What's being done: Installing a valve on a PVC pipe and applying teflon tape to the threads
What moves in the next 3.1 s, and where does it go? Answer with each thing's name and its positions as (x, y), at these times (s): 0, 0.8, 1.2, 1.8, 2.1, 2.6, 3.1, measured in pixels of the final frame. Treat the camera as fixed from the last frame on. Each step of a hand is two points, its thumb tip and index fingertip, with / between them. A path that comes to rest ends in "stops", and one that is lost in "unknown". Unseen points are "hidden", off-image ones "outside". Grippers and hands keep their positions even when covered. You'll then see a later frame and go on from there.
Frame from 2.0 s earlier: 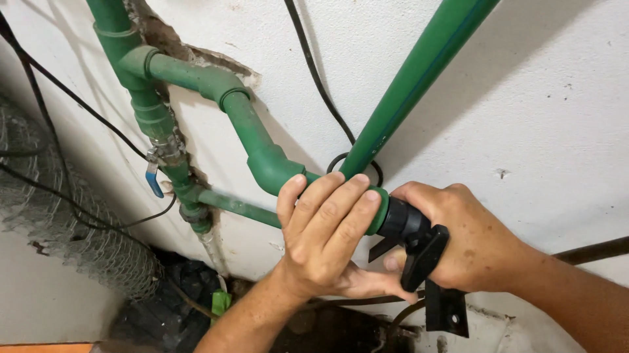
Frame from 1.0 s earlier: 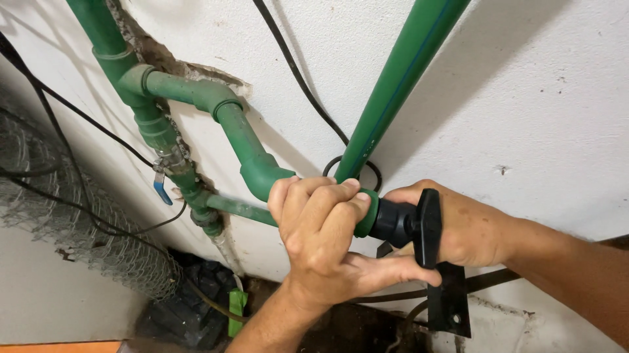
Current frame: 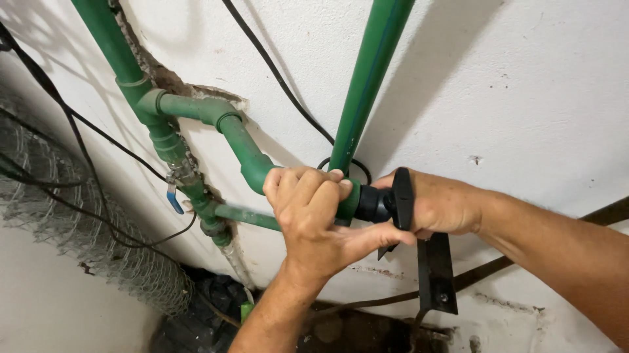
left hand: (416, 247)/(343, 201) (361, 247)/(330, 184) (378, 214)/(356, 170) (387, 212)/(343, 192) (384, 212)/(339, 196) (385, 206)/(343, 194) (384, 203)/(347, 193)
right hand: (380, 238)/(365, 212) (411, 260)/(435, 198) (380, 226)/(397, 186) (393, 223)/(401, 184) (392, 217)/(397, 194) (393, 212)/(405, 192) (393, 205)/(401, 185)

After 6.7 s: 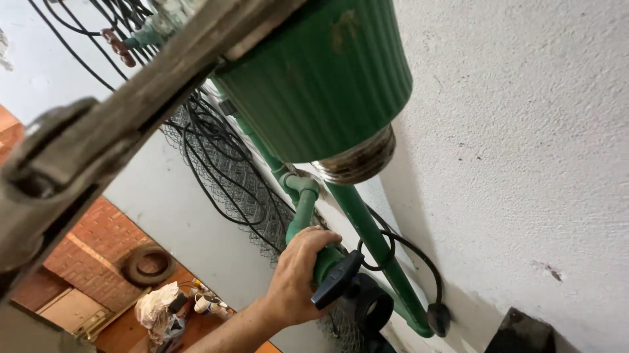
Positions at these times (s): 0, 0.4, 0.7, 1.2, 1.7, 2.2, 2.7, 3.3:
black plastic ball valve: (358, 296) (349, 293) (356, 273) (367, 268) (372, 270) (371, 271) (381, 268) (378, 272)
left hand: (340, 284)/(337, 240) (328, 311)/(342, 256) (310, 303)/(349, 273) (335, 279)/(356, 266) (335, 276)/(359, 262) (331, 274)/(354, 266) (330, 275)/(352, 265) (333, 276)/(356, 252)

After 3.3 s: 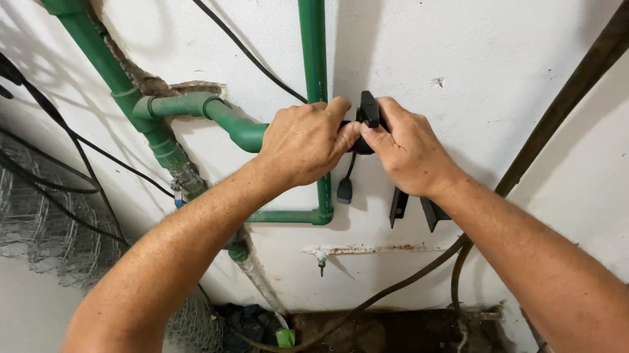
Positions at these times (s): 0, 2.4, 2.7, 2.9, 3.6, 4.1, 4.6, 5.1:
right hand: (370, 123)/(366, 121) outside unknown

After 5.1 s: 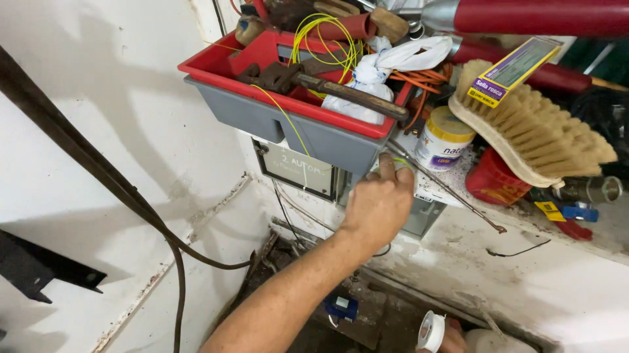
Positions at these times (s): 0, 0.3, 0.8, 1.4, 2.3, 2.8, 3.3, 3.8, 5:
white teflon tape spool: (430, 331) (445, 333) (405, 315) outside outside outside outside outside hidden
lime green tape cover ring: (401, 163) (378, 156) (386, 162) (386, 162) (386, 162) (386, 162) (386, 162) hidden hidden
left hand: (397, 186)/(398, 180) (391, 179)/(396, 163) (352, 266)/(358, 271) outside outside outside outside outside outside
right hand: (418, 332)/(413, 329) (423, 327)/(418, 315) (411, 336)/(392, 327) outside outside outside outside outside outside

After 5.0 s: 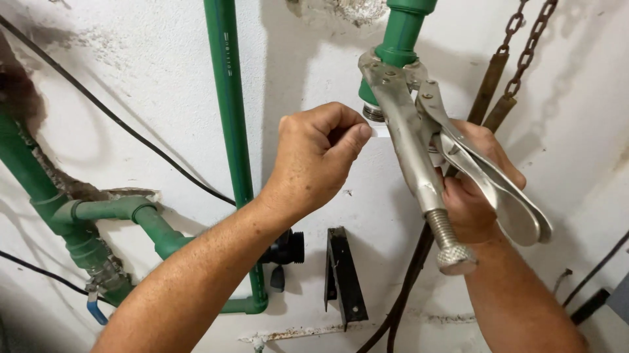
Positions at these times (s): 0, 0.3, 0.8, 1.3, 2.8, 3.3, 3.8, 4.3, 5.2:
white teflon tape spool: hidden hidden hidden hidden hidden (356, 95) (354, 97) (352, 97) (341, 99)
left hand: (366, 127)/(363, 141) (358, 111)/(354, 118) (360, 108)/(355, 115) (365, 107)/(358, 113) (362, 107)/(359, 101) (371, 109)/(371, 82) (372, 108)/(372, 84) (376, 106)/(364, 80) (360, 102)/(355, 86)
right hand: (428, 144)/(443, 129) (422, 136)/(436, 113) (418, 131)/(441, 162) (424, 120)/(438, 141) (372, 94)/(373, 82) (348, 108)/(362, 100) (344, 106)/(366, 94) (369, 122)/(375, 105) (384, 114)/(376, 110)

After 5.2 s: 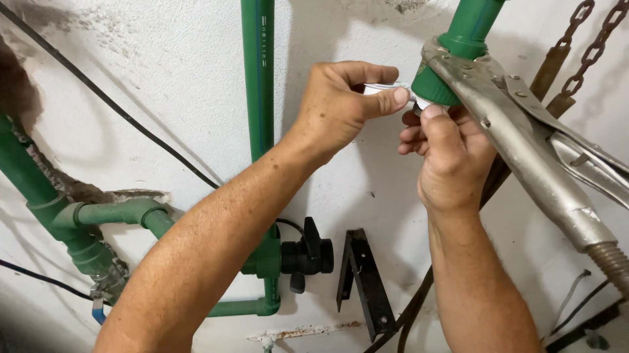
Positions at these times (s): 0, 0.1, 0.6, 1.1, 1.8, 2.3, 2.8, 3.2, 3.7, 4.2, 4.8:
white teflon tape spool: (382, 91) (382, 88) (381, 83) (380, 86) (397, 103) (402, 109) (412, 116) (450, 135) (491, 152) (485, 143) (470, 126)
left hand: (408, 96)/(397, 76) (402, 97)/(388, 68) (404, 93)/(390, 78) (406, 96)/(380, 79) (422, 128)/(376, 94) (430, 136)/(389, 83) (448, 147)/(400, 82) (435, 127)/(416, 82) (454, 121)/(434, 88) (452, 107)/(438, 91) (426, 100)/(441, 92)
right hand: (432, 110)/(421, 105) (432, 110)/(424, 114) (430, 110)/(421, 110) (431, 109)/(419, 108) (430, 106)/(418, 101) (439, 108)/(423, 98) (424, 120)/(429, 103) (446, 127)/(454, 122) (495, 137)/(509, 113) (520, 140)/(534, 129) (466, 112)/(498, 98)

